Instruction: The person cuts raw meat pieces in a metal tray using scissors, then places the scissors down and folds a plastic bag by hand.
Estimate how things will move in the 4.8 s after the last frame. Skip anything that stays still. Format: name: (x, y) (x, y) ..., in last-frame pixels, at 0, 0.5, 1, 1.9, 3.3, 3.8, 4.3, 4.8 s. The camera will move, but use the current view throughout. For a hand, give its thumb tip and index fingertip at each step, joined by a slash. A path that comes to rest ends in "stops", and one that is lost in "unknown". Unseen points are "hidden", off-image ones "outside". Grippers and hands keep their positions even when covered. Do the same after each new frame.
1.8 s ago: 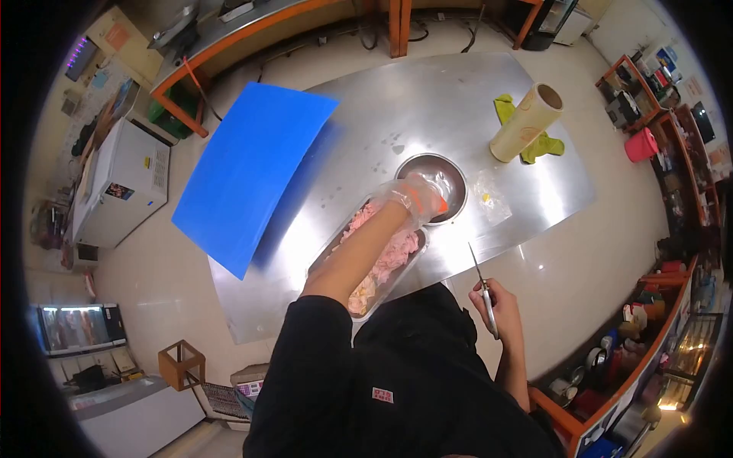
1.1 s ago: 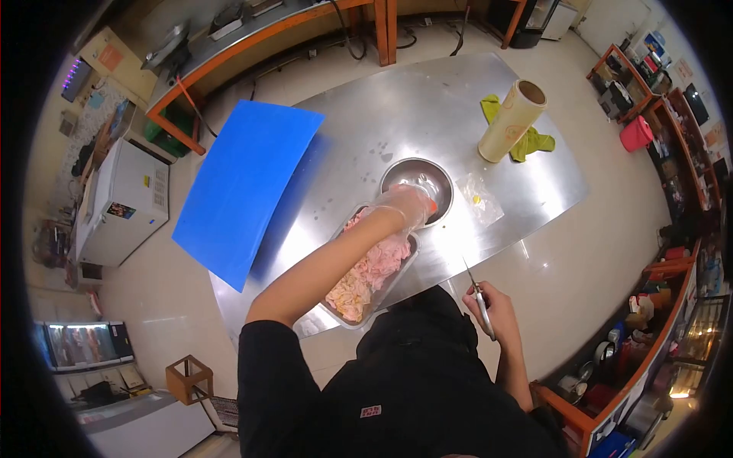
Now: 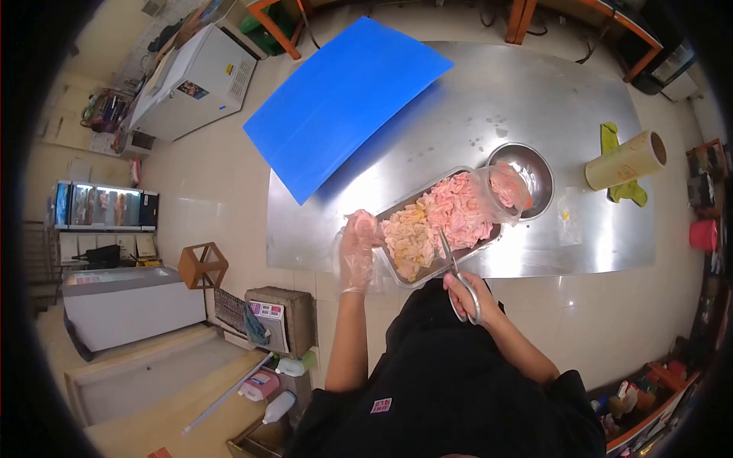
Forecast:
metal scissors: (455, 270) (453, 271) (453, 272) (471, 259) (437, 254) (437, 256) (441, 255) (450, 272)
pink raw meat strip: (365, 227) (398, 240) (426, 242) (359, 232) (409, 231) (410, 234) (416, 248) (413, 224)
left hand: (367, 219)/(376, 222) (403, 234)/(402, 237) (414, 241)/(417, 233) (355, 224)/(357, 224) (411, 219)/(410, 233) (413, 229)/(414, 241) (420, 245)/(417, 259) (411, 219)/(404, 226)
right hand: (445, 280)/(445, 291) (444, 281)/(453, 281) (445, 288)/(453, 282) (458, 262)/(461, 278) (438, 263)/(428, 272) (444, 264)/(439, 281) (439, 256)/(439, 277) (449, 273)/(442, 294)

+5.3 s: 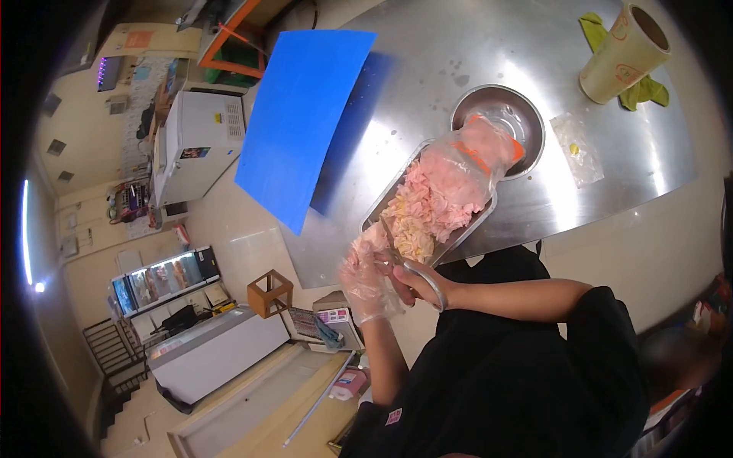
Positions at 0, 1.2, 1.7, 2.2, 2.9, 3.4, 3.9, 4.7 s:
metal scissors: (399, 260) (411, 267) (410, 257) (418, 249) (412, 280) (404, 261) (407, 264) (468, 262)
left hand: (366, 241)/(376, 245) (377, 250)/(389, 264) (379, 259)/(387, 262) (376, 257)/(383, 269) (361, 241)/(376, 250) (383, 248)/(387, 255) (380, 253)/(388, 262) (411, 214)/(407, 207)
right hand: (397, 270)/(386, 282) (409, 283)/(409, 286) (400, 270)/(414, 282) (410, 247)/(419, 273) (410, 273)/(413, 297) (405, 266)/(415, 289) (406, 263)/(413, 290) (456, 285)/(470, 274)

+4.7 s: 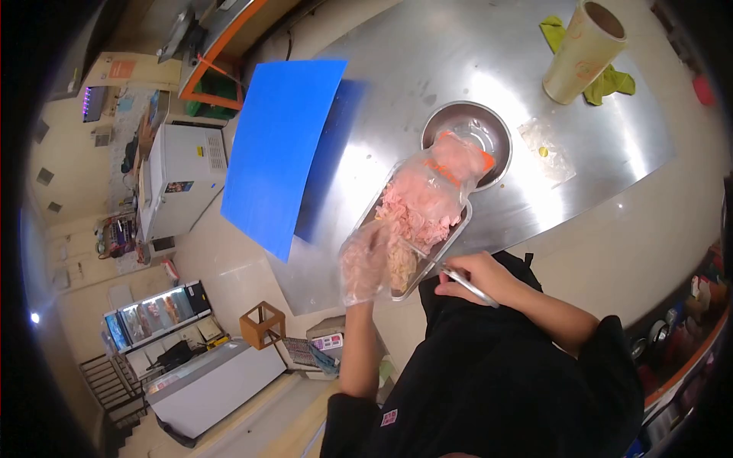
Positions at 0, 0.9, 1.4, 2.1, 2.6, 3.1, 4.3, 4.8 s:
metal scissors: (447, 271) (548, 236) (549, 239) (449, 259) (406, 274) (404, 282) (423, 271) (426, 257)
pink raw meat strip: hidden hidden hidden (382, 228) (338, 274) (361, 271) (375, 255) (365, 256)
left hand: (388, 231)/(384, 226) (473, 168)/(473, 162) (480, 168)/(480, 165) (356, 210)/(370, 214) (343, 267)/(343, 273) (356, 276)/(356, 273) (367, 259)/(367, 254) (360, 259)/(357, 246)
right hand: (437, 294)/(451, 282) (532, 254)/(535, 254) (538, 251)/(536, 254) (441, 282)/(453, 260) (404, 297)/(411, 266) (400, 296)/(410, 291) (411, 287)/(425, 269) (417, 266)/(430, 271)

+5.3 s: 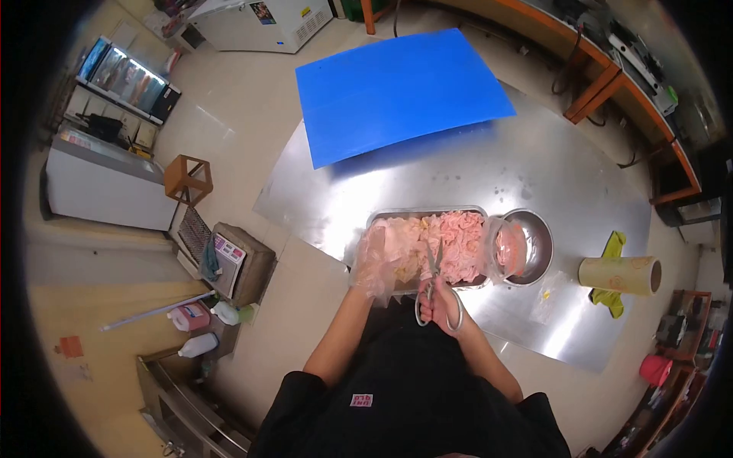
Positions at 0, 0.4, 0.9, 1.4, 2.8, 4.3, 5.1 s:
metal scissors: (435, 278) (417, 272) (415, 281) (411, 276) (433, 266) (412, 272) (414, 271)
pink raw meat strip: (395, 240) (401, 245) (402, 253) (394, 252) (401, 247) (409, 235) (411, 236)
left hand: (400, 242)/(390, 227) (403, 250)/(395, 235) (395, 242)/(405, 249) (388, 244)/(394, 248) (392, 250)/(395, 247) (408, 235)/(404, 239) (410, 250)/(406, 254)
right hand: (437, 279)/(419, 293) (430, 274)/(400, 285) (428, 280)/(401, 293) (427, 276)/(399, 294) (436, 262)/(421, 283) (425, 272)/(397, 285) (427, 261)/(405, 284)

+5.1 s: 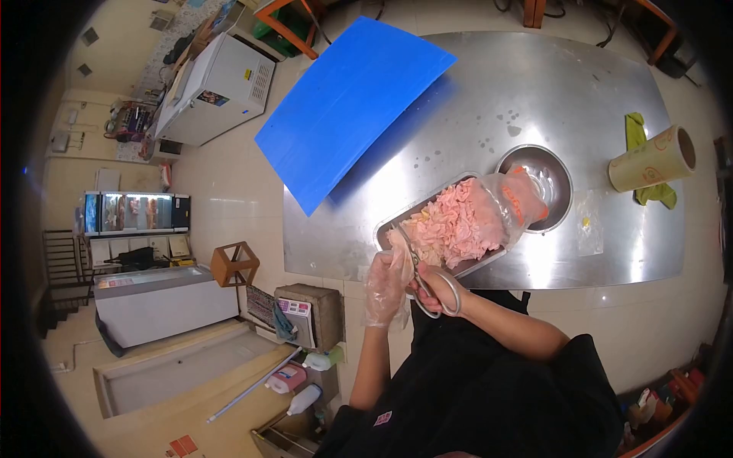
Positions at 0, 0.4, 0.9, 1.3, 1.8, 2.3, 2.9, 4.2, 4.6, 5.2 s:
metal scissors: (417, 273) (432, 262) (429, 281) (422, 284) (422, 281) (430, 274) (576, 289) (557, 302) (526, 290) (516, 291)
pink raw meat strip: (397, 243) (392, 244) (401, 244) (394, 258) (397, 269) (397, 253) hidden hidden hidden hidden
left hand: (401, 257)/(402, 260) (386, 254)/(389, 250) (402, 241)/(401, 226) (385, 246)/(405, 253) (402, 249)/(407, 254) (404, 255)/(402, 252) (513, 233)/(519, 231) (514, 196)/(512, 190) (460, 213)/(465, 216) (408, 247)/(413, 225)
right hand: (422, 259)/(416, 287) (425, 266)/(426, 282) (423, 297)/(425, 293) (421, 300)/(420, 299) (419, 289)/(422, 298) (422, 294)/(429, 290) (558, 285)/(572, 277) (547, 307)/(552, 291) (517, 307)/(515, 290) (505, 308)/(512, 284)

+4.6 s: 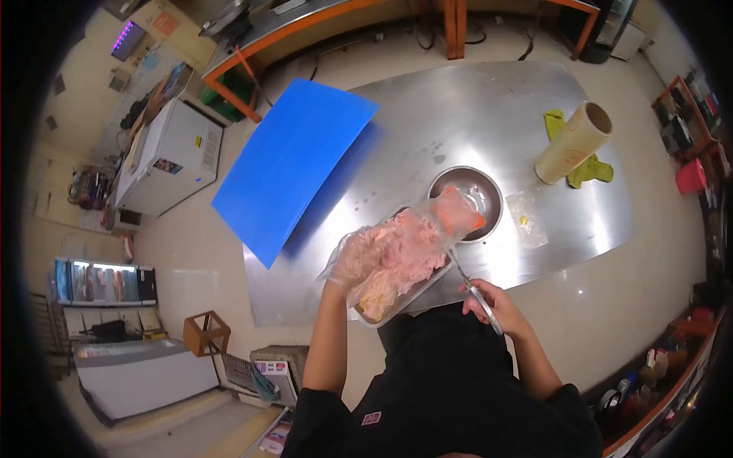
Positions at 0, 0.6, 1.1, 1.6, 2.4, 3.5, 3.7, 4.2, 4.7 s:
metal scissors: (471, 287) (465, 293) (486, 292) (500, 288) (400, 307) (355, 287) (355, 291) (366, 291) (355, 301)
pink raw meat strip: hidden hidden hidden (424, 237) (340, 285) (323, 279) (324, 284) (319, 283) (322, 278)
left hand: (392, 234)/(398, 237) (358, 278)/(360, 258) (461, 224)/(456, 223) (425, 244)/(426, 234) (335, 290)/(344, 289) (314, 278)/(324, 280) (313, 283)/(323, 283) (320, 280)/(324, 278) (331, 278)/(328, 281)
right hand: (466, 304)/(461, 291) (458, 310)/(460, 289) (477, 307)/(478, 292) (489, 304)/(491, 287) (399, 322)/(397, 311) (367, 283)/(352, 306) (366, 290)/(355, 314) (374, 282)/(363, 309) (361, 300)/(353, 322)

